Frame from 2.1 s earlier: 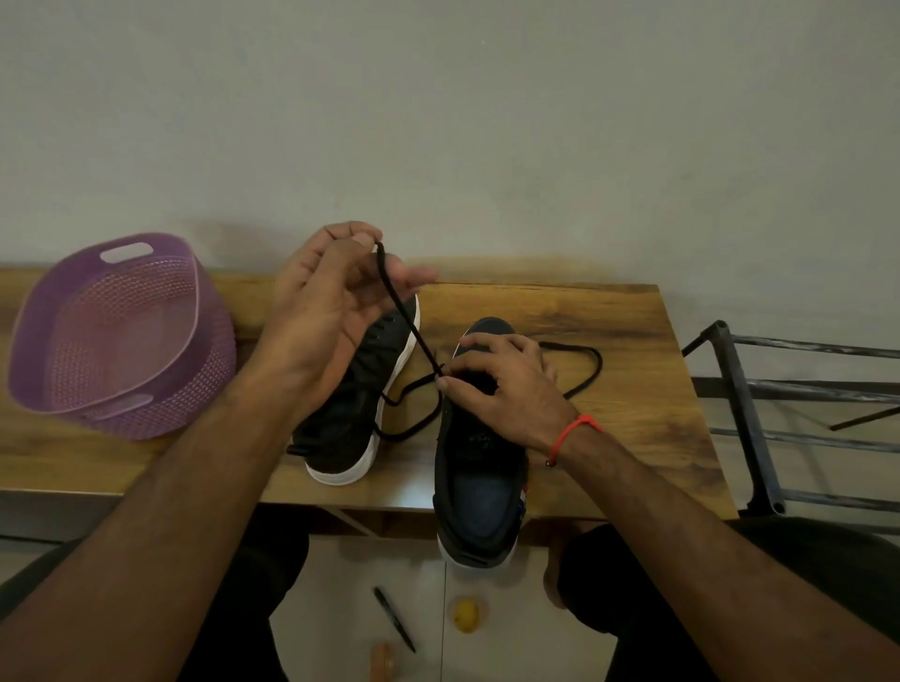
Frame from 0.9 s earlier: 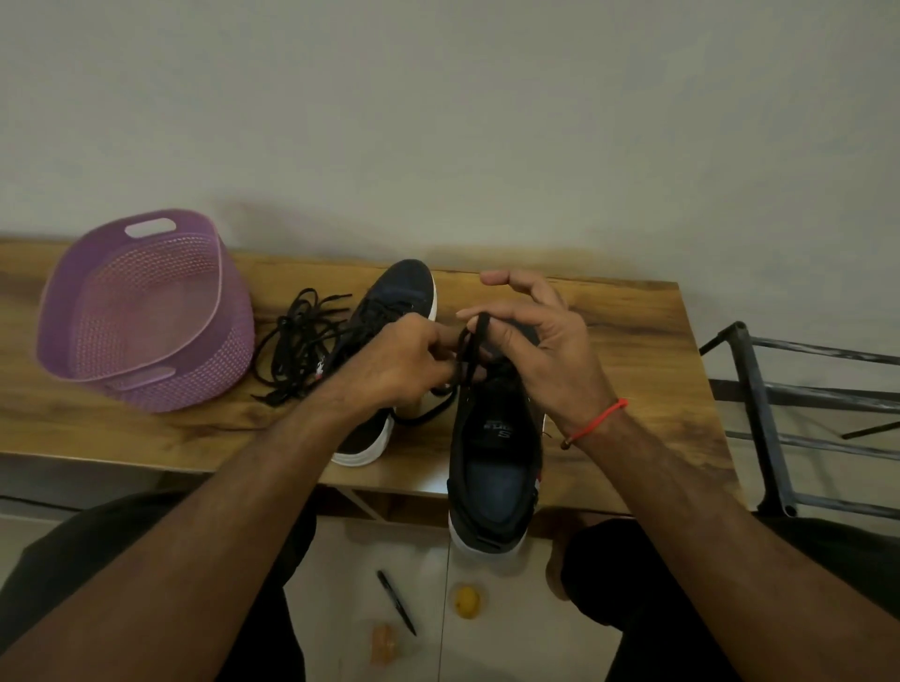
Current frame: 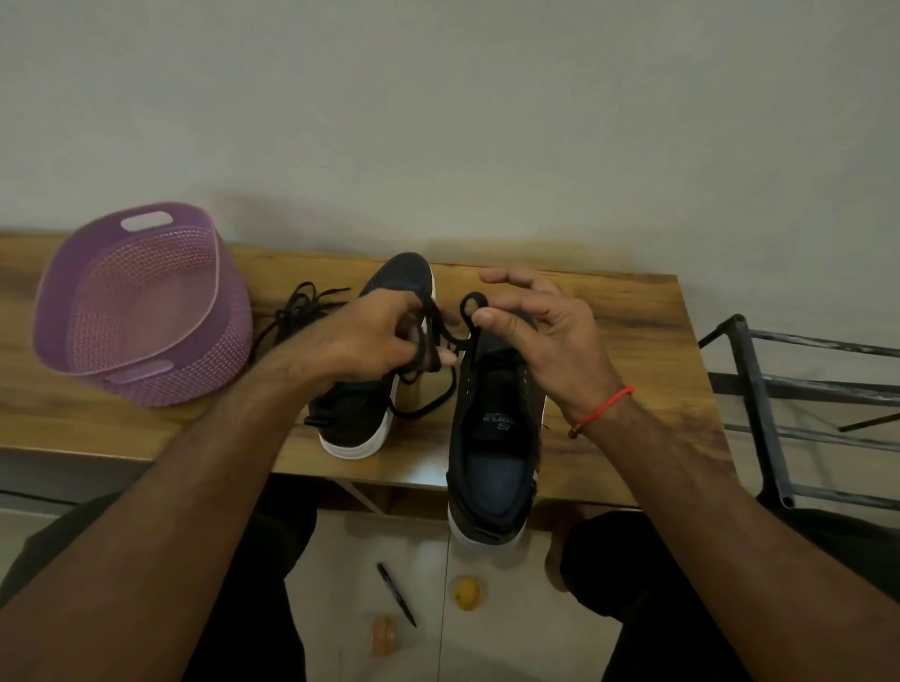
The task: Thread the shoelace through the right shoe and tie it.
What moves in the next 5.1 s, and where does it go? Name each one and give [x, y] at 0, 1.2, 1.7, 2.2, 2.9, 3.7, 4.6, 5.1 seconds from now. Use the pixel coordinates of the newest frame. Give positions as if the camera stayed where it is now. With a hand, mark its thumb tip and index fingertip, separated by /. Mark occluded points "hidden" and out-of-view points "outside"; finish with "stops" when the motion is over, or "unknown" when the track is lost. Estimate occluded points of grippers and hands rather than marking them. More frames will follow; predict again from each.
black shoelace: [444, 335] [433, 368] [470, 361] [491, 354] [521, 365] [537, 367] [527, 368] [525, 370]
left hand: [457, 356]/[465, 331] [411, 396]/[436, 380] [446, 338]/[430, 338] [457, 326]/[443, 322] [508, 357]/[504, 353] [519, 371]/[506, 365] [508, 381]/[461, 271] [503, 383]/[452, 278]
right hand: [478, 311]/[469, 303] [473, 349]/[466, 347] [524, 301]/[511, 301] [519, 309]/[509, 320] [526, 365]/[538, 382] [542, 358]/[533, 371] [524, 372]/[529, 366] [526, 377]/[531, 370]

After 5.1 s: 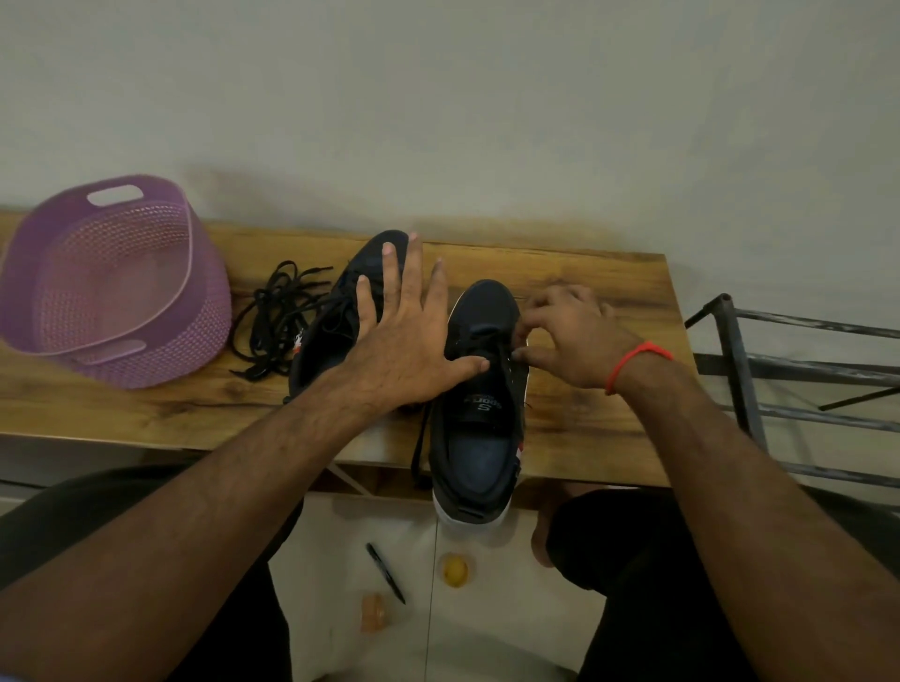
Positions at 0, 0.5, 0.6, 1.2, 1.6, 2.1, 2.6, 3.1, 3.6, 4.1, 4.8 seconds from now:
black shoelace: [510, 349] [512, 349] [529, 355] [556, 370] [539, 389] [547, 374] [540, 369] [502, 348] stops
left hand: [488, 361]/[436, 255] [488, 364]/[436, 258] [488, 363]/[434, 258] [488, 365]/[433, 260] [487, 364]/[432, 259] [488, 365]/[434, 261] [490, 365]/[439, 272] [464, 359]/[456, 355] [459, 356]/[453, 355] [462, 351]/[456, 351] [455, 339]/[455, 341]
right hand: [511, 355]/[516, 349] [509, 349]/[513, 343] [534, 350]/[537, 352] [583, 381]/[596, 375] [540, 366]/[548, 369] [558, 387]/[562, 384] [544, 369]/[546, 369] [511, 351]/[519, 357] stops

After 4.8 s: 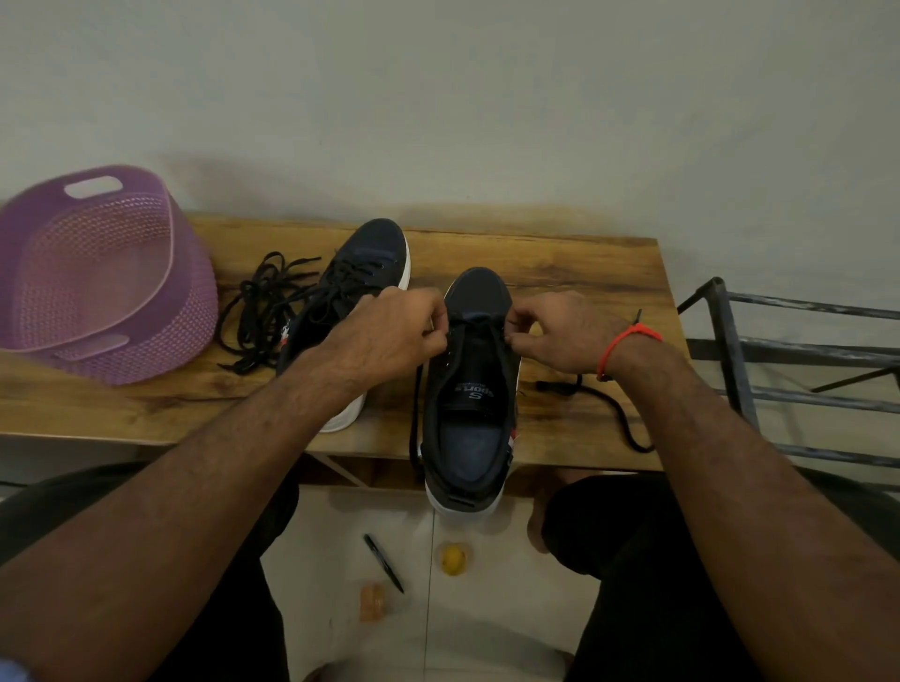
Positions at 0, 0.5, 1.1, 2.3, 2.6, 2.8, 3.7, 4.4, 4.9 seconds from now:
black shoelace: [492, 332] [488, 331] [493, 334] [454, 342] [454, 341] [470, 322] [463, 328] [463, 323] [486, 313]
left hand: [445, 327]/[445, 329] [447, 328]/[434, 332] [437, 342]/[423, 339] [446, 338]/[430, 343] [448, 337]/[434, 339] [448, 339]/[430, 348] [450, 339]/[433, 346] [450, 332]/[442, 331] [449, 331]/[439, 332]
right hand: [505, 336]/[507, 340] [504, 336]/[507, 339] [514, 346]/[524, 338] [453, 342]/[465, 333] [450, 349]/[460, 342] [477, 311]/[494, 307] [472, 321]/[482, 318] [468, 331]/[478, 305] [501, 290]/[517, 298]

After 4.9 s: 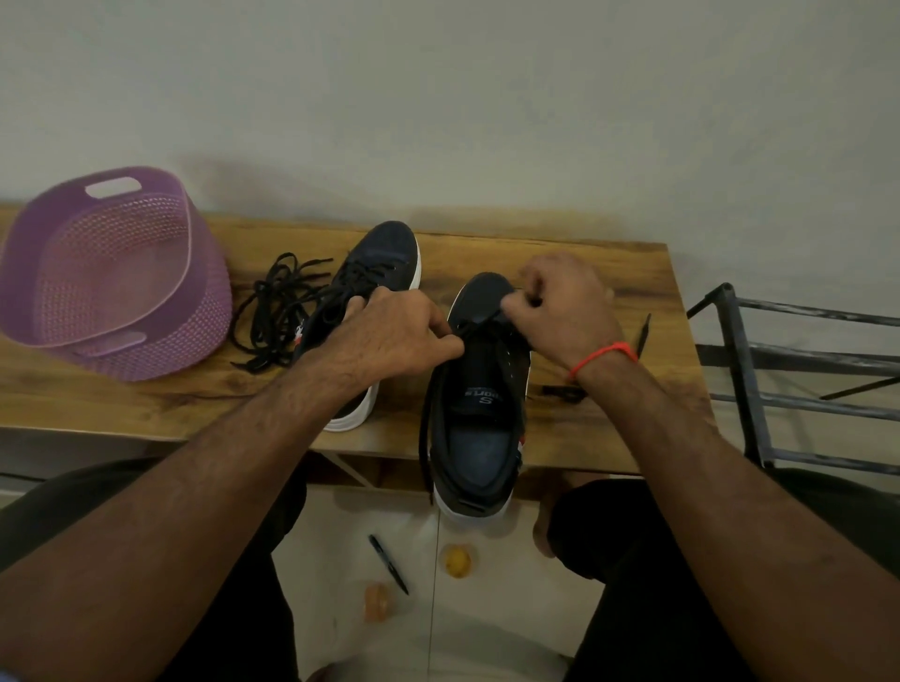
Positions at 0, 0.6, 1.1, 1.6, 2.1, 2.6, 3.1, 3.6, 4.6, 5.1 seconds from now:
black shoelace: [498, 315] [520, 300] [494, 318] [482, 325] [503, 309] [463, 324] [463, 332] [465, 332] [458, 285] [452, 284]
left hand: [461, 333]/[450, 334] [462, 333]/[449, 340] [465, 332]/[448, 340] [465, 334]/[456, 332] [442, 337]/[455, 329] [437, 339]/[456, 333] [437, 339]/[460, 338] [460, 330]/[457, 331] [451, 251]/[461, 257] [469, 311]/[464, 295]
right hand: [513, 293]/[529, 301] [531, 291]/[542, 289] [494, 316]/[506, 304] [484, 321]/[494, 318] [496, 283]/[504, 284] [472, 319]/[460, 311] [469, 337]/[473, 332] [466, 338]/[473, 332] [457, 295]/[453, 287] [452, 270]/[441, 269]

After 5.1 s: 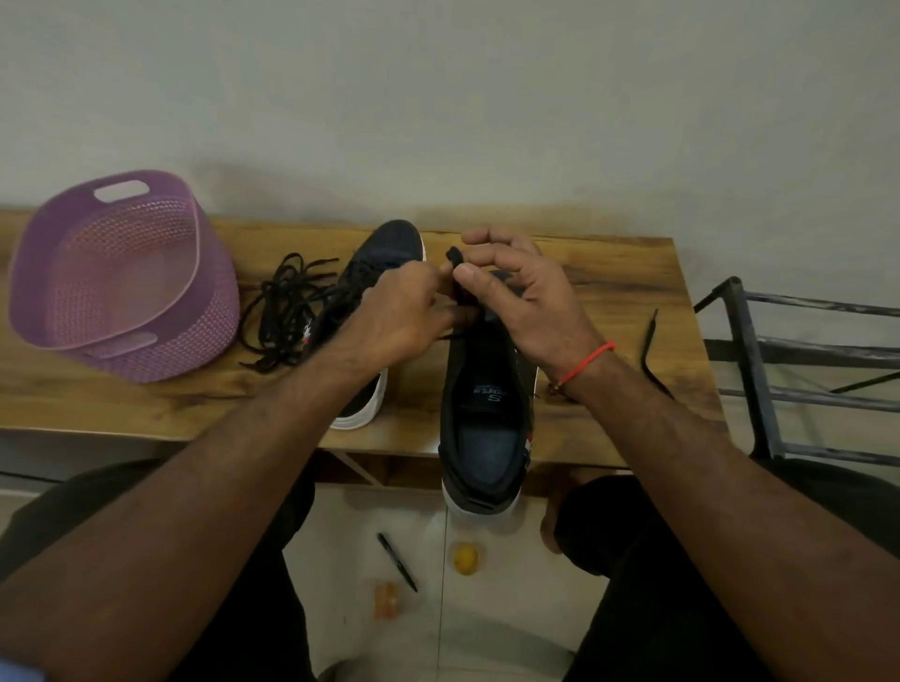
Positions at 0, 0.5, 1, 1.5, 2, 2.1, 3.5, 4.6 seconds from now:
black shoelace: [458, 281] [437, 220] [459, 280] [451, 256] [434, 264] [424, 265] [431, 164] hidden
dark sneaker with white sole: [488, 394] [488, 395] [488, 395] [492, 396] [484, 395] [485, 396] [602, 289] [602, 289]
left hand: [475, 308]/[470, 292] [427, 157]/[441, 155] [470, 302]/[475, 299] [453, 256]/[456, 250] [431, 249]/[434, 243] [419, 248]/[423, 244] [404, 100]/[457, 70] unknown
right hand: [459, 267]/[447, 267] [452, 317]/[448, 317] [473, 262]/[460, 250] [463, 312]/[457, 307] [507, 336]/[520, 338] [514, 333]/[523, 338] [669, 67]/[609, 146] unknown

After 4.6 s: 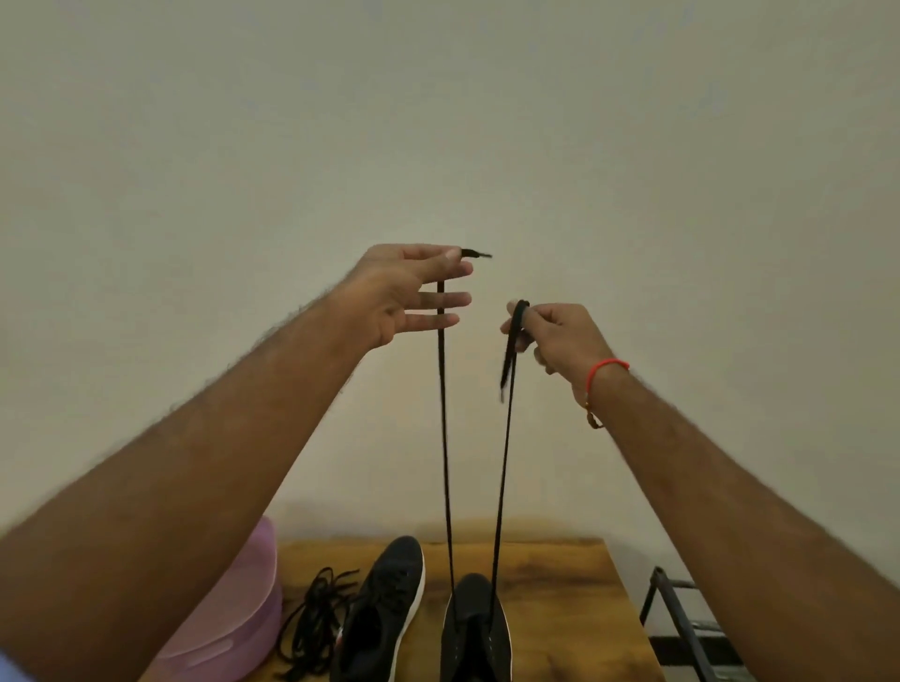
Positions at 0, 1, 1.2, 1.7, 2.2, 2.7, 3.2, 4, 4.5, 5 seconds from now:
black shoelace: [444, 408] [462, 382] [457, 377] [454, 371] [444, 385] [551, 498] [505, 607] [464, 621] [455, 633] [454, 620]
dark sneaker with white sole: [475, 644] [475, 644] [475, 644] [475, 644] [475, 644] [475, 644] [475, 644] [449, 600] [450, 607] [446, 598]
left hand: [459, 259]/[458, 261] [471, 190]/[464, 194] [470, 177]/[460, 182] [464, 169]/[456, 175] [437, 187]/[434, 195] [428, 393]/[431, 389] [435, 610]/[434, 590] [452, 628]/[445, 656] [440, 626]/[450, 644] [448, 624]/[445, 621]
right hand: [514, 301]/[505, 329] [495, 186]/[494, 189] [480, 175]/[481, 177] [474, 166]/[477, 167] [487, 181]/[490, 184] [530, 376]/[530, 373] [495, 555]/[493, 551] [464, 624]/[471, 625] [451, 636]/[457, 635] [458, 610]/[457, 608]

